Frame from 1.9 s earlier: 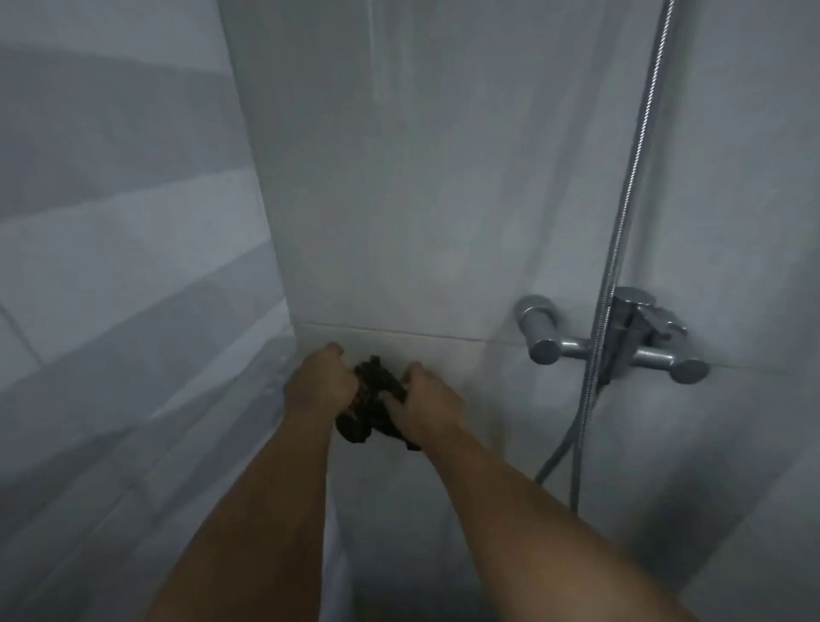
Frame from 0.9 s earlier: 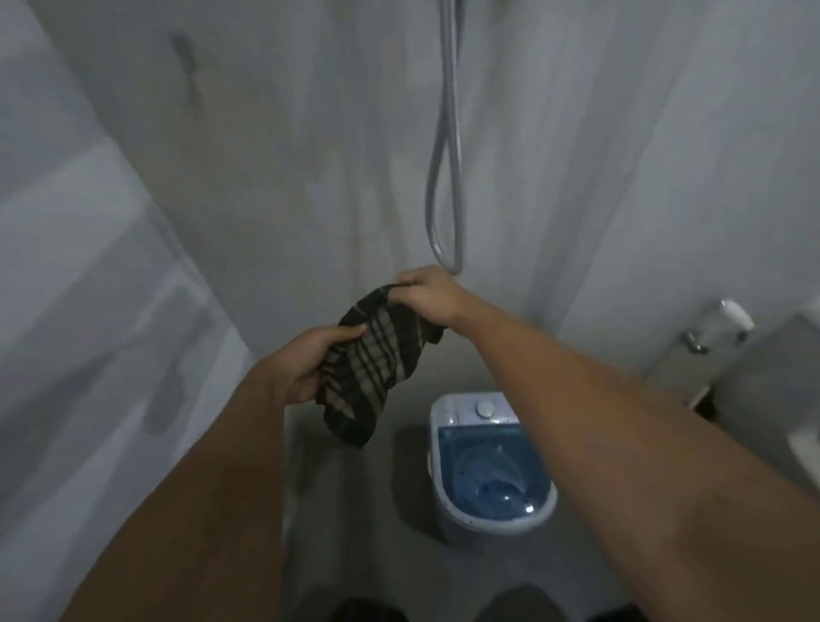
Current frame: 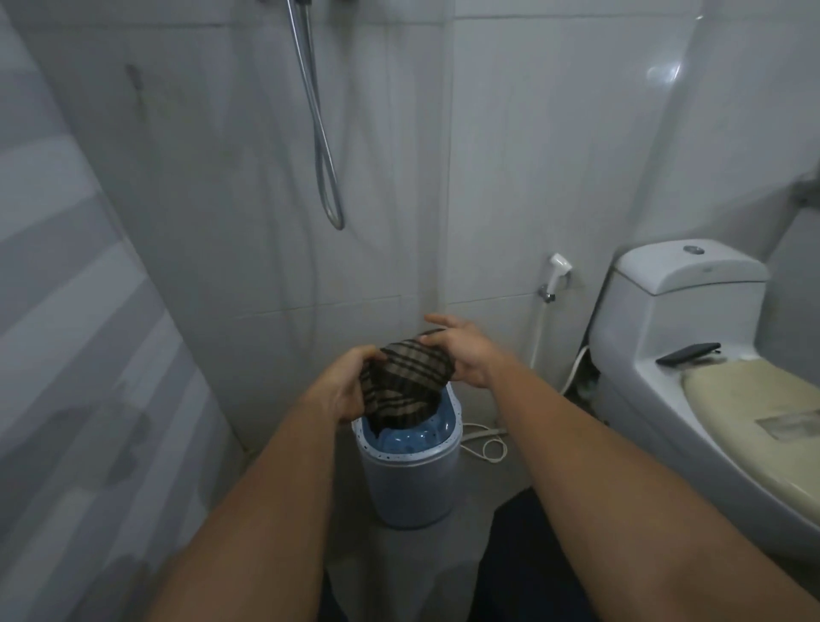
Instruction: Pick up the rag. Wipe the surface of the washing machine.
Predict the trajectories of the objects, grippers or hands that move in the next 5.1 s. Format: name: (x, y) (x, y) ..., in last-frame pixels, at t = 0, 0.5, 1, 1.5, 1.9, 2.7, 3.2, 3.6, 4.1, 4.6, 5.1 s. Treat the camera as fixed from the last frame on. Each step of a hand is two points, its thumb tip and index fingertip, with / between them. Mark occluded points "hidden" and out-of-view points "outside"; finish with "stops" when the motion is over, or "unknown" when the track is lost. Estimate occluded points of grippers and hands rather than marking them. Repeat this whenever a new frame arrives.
dark plaid rag: (405, 380) (394, 380) (404, 368) (422, 360) (410, 368) (382, 353) (363, 375) (360, 373) (357, 370) (356, 368) (379, 357)
left hand: (389, 368)/(398, 370) (387, 352)/(382, 362) (400, 375)/(376, 304) (411, 369)/(409, 320) (402, 352)/(385, 362) (344, 414)/(342, 420) (353, 423)/(359, 420) stops
right hand: (421, 344)/(422, 319) (410, 367)/(411, 359) (406, 335)/(398, 345) (437, 340)/(428, 327) (406, 359)/(416, 369) (393, 360)/(383, 347) (368, 390)/(366, 376) (370, 389)/(361, 373) (371, 387)/(358, 370) (368, 383)/(359, 369) (388, 372)/(382, 359)

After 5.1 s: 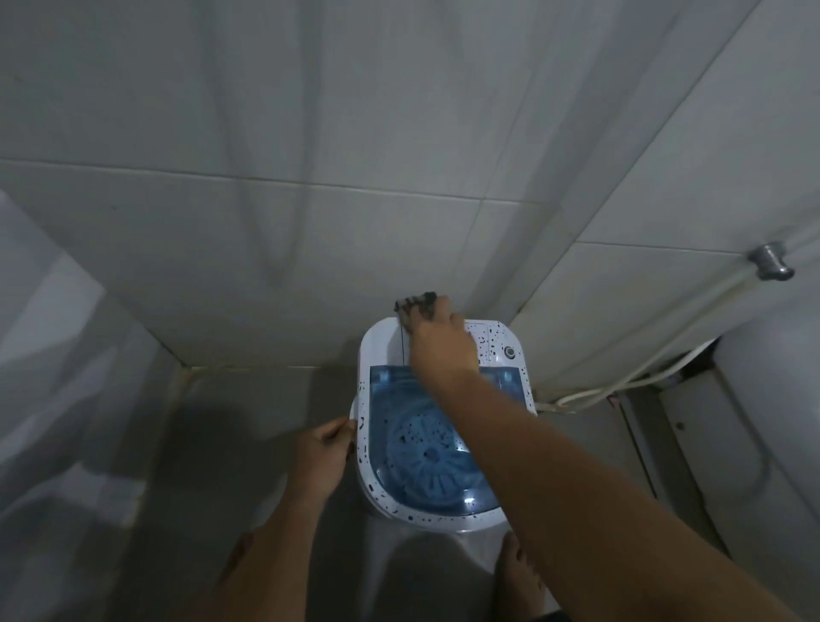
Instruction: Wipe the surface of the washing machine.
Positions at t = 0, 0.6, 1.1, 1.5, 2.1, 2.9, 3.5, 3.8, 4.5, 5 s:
dark plaid rag: (418, 309) (394, 355) (448, 326) (463, 325) (525, 326) (491, 359) (503, 351) (505, 318) (523, 344) (542, 408)
right hand: (431, 343)/(422, 313) (410, 398)/(397, 351) (460, 316)/(446, 309) (472, 326)/(457, 311) (525, 333)/(524, 304) (508, 404)/(494, 359) (522, 395)/(508, 350) (520, 353)/(511, 325) (519, 366)/(517, 343) (533, 442)/(537, 410)

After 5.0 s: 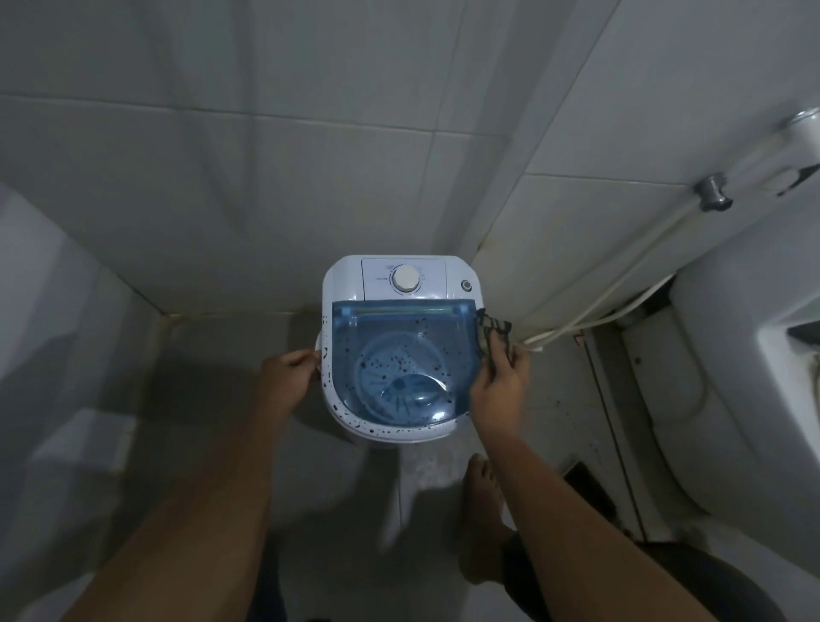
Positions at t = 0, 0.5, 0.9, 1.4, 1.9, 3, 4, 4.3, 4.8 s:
dark plaid rag: (493, 336) (445, 417) (471, 412) (367, 426) (358, 425) (320, 287) (323, 399) (367, 248) (360, 245)
right hand: (483, 366)/(489, 338) (426, 454)/(439, 412) (468, 452)/(470, 412) (398, 473)/(370, 431) (390, 470)/(360, 429) (353, 310)/(329, 285) (359, 407)/(329, 396) (388, 277)/(373, 247) (378, 281)/(366, 250)

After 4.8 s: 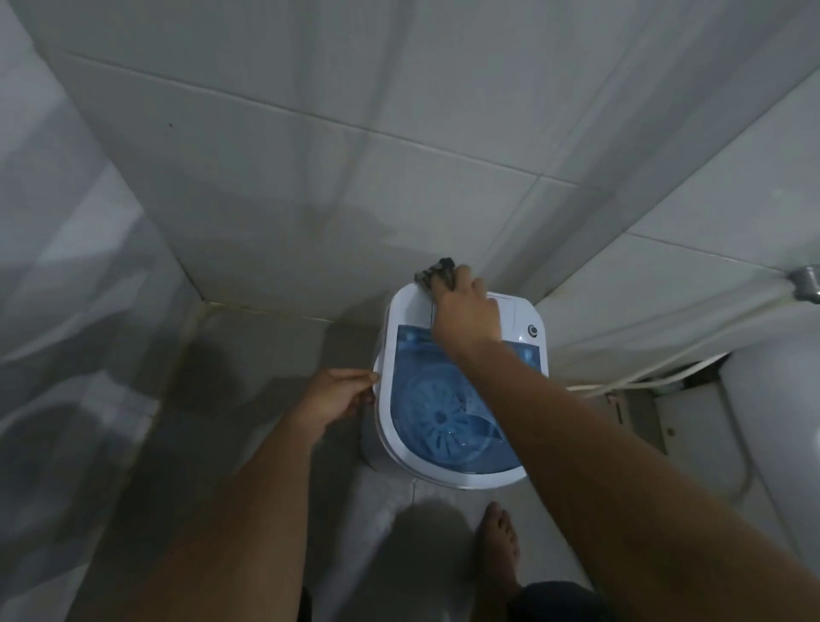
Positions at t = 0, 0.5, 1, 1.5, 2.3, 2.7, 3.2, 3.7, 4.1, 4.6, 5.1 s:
dark plaid rag: (437, 274) (401, 280) (418, 272) (387, 407) (416, 501) (485, 349) (539, 341) (485, 396) (450, 455) (471, 445) (506, 460)
right hand: (449, 314)/(440, 279) (419, 312)/(409, 289) (441, 289)/(427, 264) (419, 435)/(391, 411) (454, 506)/(414, 488) (499, 396)/(487, 351) (549, 377)/(540, 339) (505, 439)/(489, 397) (471, 511)/(449, 460) (482, 501)/(464, 453) (529, 510)/(509, 467)

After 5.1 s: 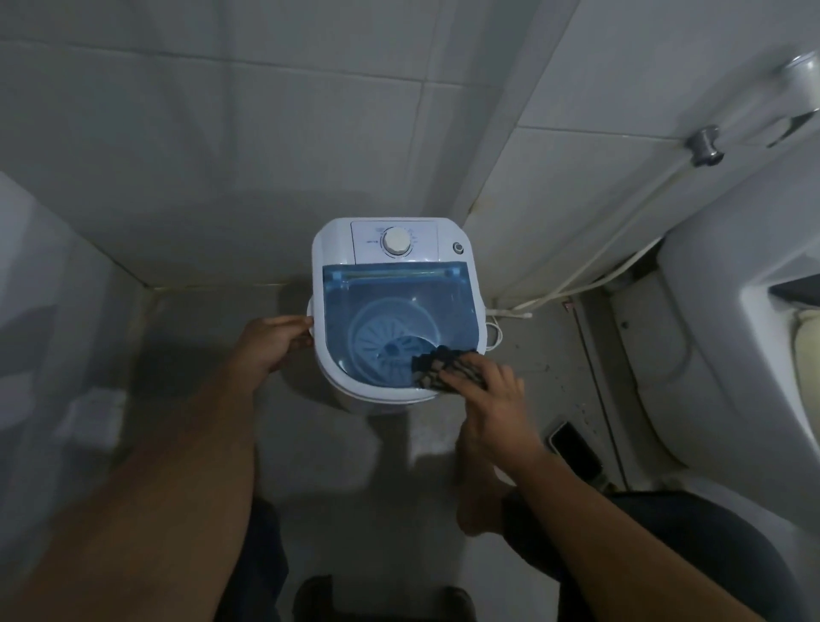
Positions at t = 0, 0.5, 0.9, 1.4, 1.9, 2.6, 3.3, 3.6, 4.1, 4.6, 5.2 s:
dark plaid rag: (442, 369) (356, 371) (330, 314) (318, 293) (416, 367) (463, 344) (369, 397) (410, 372) (337, 432) (426, 325) (367, 421)
right hand: (469, 408)/(445, 374) (393, 414)/(357, 380) (365, 345)/(335, 316) (342, 319)/(324, 300) (448, 378)/(427, 350) (468, 385)/(460, 342) (398, 448)/(361, 395) (426, 417)/(407, 373) (335, 461)/(316, 448) (447, 347)/(433, 304) (373, 453)/(347, 442)

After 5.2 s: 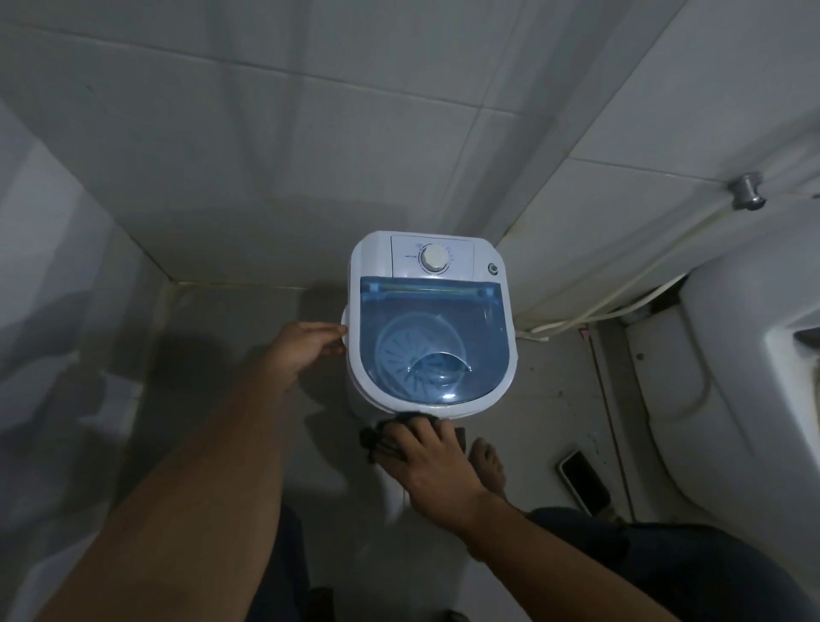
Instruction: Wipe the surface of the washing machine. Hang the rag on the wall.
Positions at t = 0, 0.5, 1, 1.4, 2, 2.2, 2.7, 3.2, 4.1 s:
dark plaid rag: (395, 436) (416, 336) (363, 357) (373, 223) (338, 308) (335, 384) (437, 227) hidden hidden
left hand: (346, 331)/(345, 332) (345, 333)/(345, 334) (346, 330)/(346, 330) (343, 334)/(344, 335) (329, 346)/(338, 343) (304, 343)/(308, 361) (356, 115)/(359, 92) unknown
right hand: (400, 469)/(373, 456) (432, 370)/(428, 320) (375, 386)/(356, 362) (385, 249)/(373, 222) (350, 334)/(339, 318) (352, 388)/(324, 365) (561, 148)/(485, 209) unknown

